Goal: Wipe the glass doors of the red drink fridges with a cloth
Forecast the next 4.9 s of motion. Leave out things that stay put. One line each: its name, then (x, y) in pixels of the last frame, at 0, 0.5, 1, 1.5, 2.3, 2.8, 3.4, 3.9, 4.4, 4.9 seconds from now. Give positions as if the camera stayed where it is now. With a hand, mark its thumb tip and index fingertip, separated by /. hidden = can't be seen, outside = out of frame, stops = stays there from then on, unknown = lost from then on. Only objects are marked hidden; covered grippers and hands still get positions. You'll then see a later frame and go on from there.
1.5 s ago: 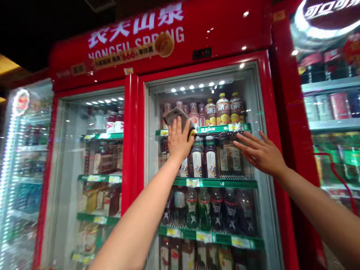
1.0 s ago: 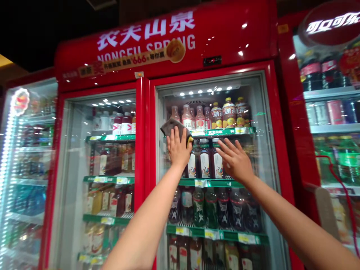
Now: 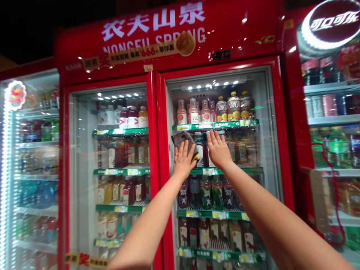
gray cleaning cloth: (184, 144) (182, 143) (174, 137) (178, 140) (164, 145) (175, 144) (180, 132) (187, 129) (198, 128) (213, 129)
left hand: (193, 157)/(192, 143) (190, 157)/(192, 143) (184, 152)/(184, 138) (178, 151)/(187, 143) (175, 152)/(178, 142) (185, 151)/(183, 139) (192, 147)/(191, 134) (201, 145)/(198, 131) (211, 144)/(210, 129) (223, 146)/(224, 130)
right hand: (210, 147)/(207, 135) (210, 147)/(207, 135) (209, 146)/(207, 136) (210, 148)/(207, 137) (206, 144)/(206, 134) (201, 138)/(203, 133) (203, 142)/(204, 137) (213, 146)/(208, 136) (239, 158)/(226, 151) (255, 152)/(242, 146)

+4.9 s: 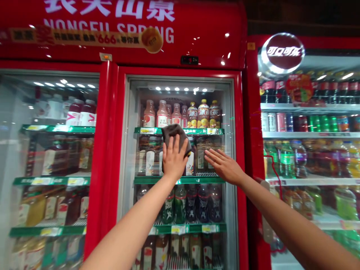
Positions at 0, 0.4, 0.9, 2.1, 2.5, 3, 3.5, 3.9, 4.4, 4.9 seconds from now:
gray cleaning cloth: (175, 139) (181, 134) (199, 149) (231, 145) (210, 148) (188, 155) (178, 170) (162, 168) (160, 175) (149, 183)
left hand: (185, 157)/(186, 140) (191, 155)/(193, 137) (205, 168)/(209, 150) (238, 166)/(246, 151) (219, 170)/(224, 153) (203, 173)/(204, 156) (189, 184)/(191, 167) (175, 182)/(176, 165) (167, 190)/(170, 172) (157, 199)/(160, 180)
right hand: (215, 166)/(203, 158) (223, 173)/(213, 164) (226, 173)/(217, 164) (242, 171)/(251, 156) (241, 170)/(246, 157) (228, 178)/(223, 169) (226, 181)/(218, 174) (227, 180)/(217, 175) (201, 201)/(191, 193) (173, 206)/(167, 192)

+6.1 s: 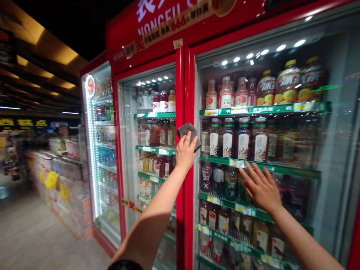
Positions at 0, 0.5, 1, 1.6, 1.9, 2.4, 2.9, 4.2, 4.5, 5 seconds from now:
gray cleaning cloth: (188, 137) (188, 136) (187, 135) (187, 163) (188, 154) (198, 151) (203, 143) (238, 152) (248, 156) (268, 167)
left hand: (194, 152)/(199, 139) (195, 153)/(195, 138) (196, 150)/(194, 135) (195, 176)/(194, 161) (197, 167)/(197, 153) (207, 164)/(207, 148) (216, 158)/(216, 143) (244, 171)/(254, 153) (255, 177)/(266, 158) (269, 187)/(288, 170)
right hand: (243, 183)/(241, 169) (243, 183)/(241, 170) (243, 183)/(241, 170) (244, 183)/(241, 169) (244, 183)/(242, 169) (244, 182)/(241, 168) (245, 182)/(239, 167) (293, 200)/(276, 184) (309, 202)/(290, 185) (345, 213)/(330, 189)

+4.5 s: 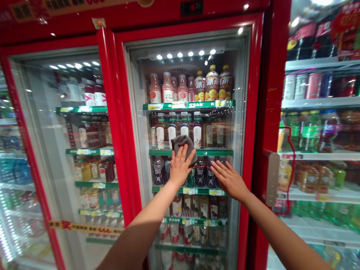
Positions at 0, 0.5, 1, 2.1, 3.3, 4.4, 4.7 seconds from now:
gray cleaning cloth: (183, 149) (198, 156) (220, 161) (243, 151) (198, 155) (171, 168) (161, 174)
left hand: (190, 166)/(195, 149) (200, 173)/(209, 156) (217, 175)/(230, 162) (245, 172)/(257, 157) (204, 176)/(211, 160) (176, 182)/(178, 166) (169, 185)/(168, 170)
right hand: (220, 177)/(210, 168) (237, 180)/(229, 166) (250, 183)/(242, 167) (267, 189)/(261, 171) (248, 193)/(237, 178) (199, 190)/(192, 179) (200, 191)/(193, 180)

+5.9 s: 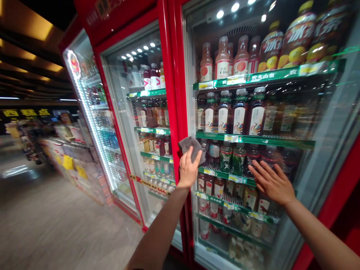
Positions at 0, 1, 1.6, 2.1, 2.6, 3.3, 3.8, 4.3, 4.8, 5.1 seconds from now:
gray cleaning cloth: (192, 149) (187, 152) (203, 156) (221, 164) (235, 168) (265, 149) (292, 167) (320, 186) (328, 186) (327, 177)
left hand: (191, 163)/(199, 150) (190, 166)/(192, 152) (209, 170)/(208, 156) (222, 176)/(229, 162) (231, 178)/(245, 168) (262, 170)/(279, 156) (282, 186)/(306, 176) (314, 197)/(324, 179) (254, 173)/(269, 166) (248, 169)/(264, 165)
right hand: (254, 181)/(249, 168) (253, 181)/(250, 167) (253, 179)/(250, 167) (254, 177)/(249, 164) (276, 187)/(263, 172) (321, 206)/(303, 186) (347, 213)/(346, 192) (335, 207)/(338, 186) (306, 195)/(312, 179) (315, 194)/(313, 177)

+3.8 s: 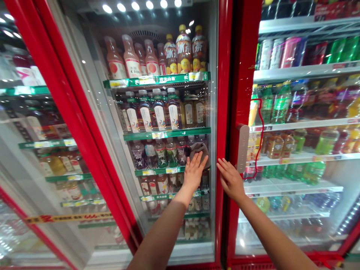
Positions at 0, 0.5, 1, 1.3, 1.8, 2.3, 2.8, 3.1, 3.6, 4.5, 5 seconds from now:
gray cleaning cloth: (200, 154) (208, 164) (216, 161) (216, 156) (217, 163) (216, 174) (205, 182) (204, 178) (192, 177) (176, 181) (161, 190)
left hand: (196, 170)/(206, 158) (207, 172)/(210, 158) (174, 167)/(182, 158) (171, 165)/(179, 159) (173, 167)/(179, 159) (173, 167)/(178, 159) (173, 167)/(178, 160) (173, 168)/(178, 160) (170, 171)/(177, 163) (132, 183)/(137, 176) (132, 183)/(138, 176)
right hand: (223, 176)/(217, 164) (217, 175)/(212, 161) (210, 172)/(207, 160) (214, 169)/(208, 158) (216, 174)/(212, 162) (212, 182)/(211, 169) (203, 191)/(198, 176) (200, 185)/(202, 172) (192, 181)/(193, 172) (177, 183)/(173, 175) (164, 190)/(157, 185)

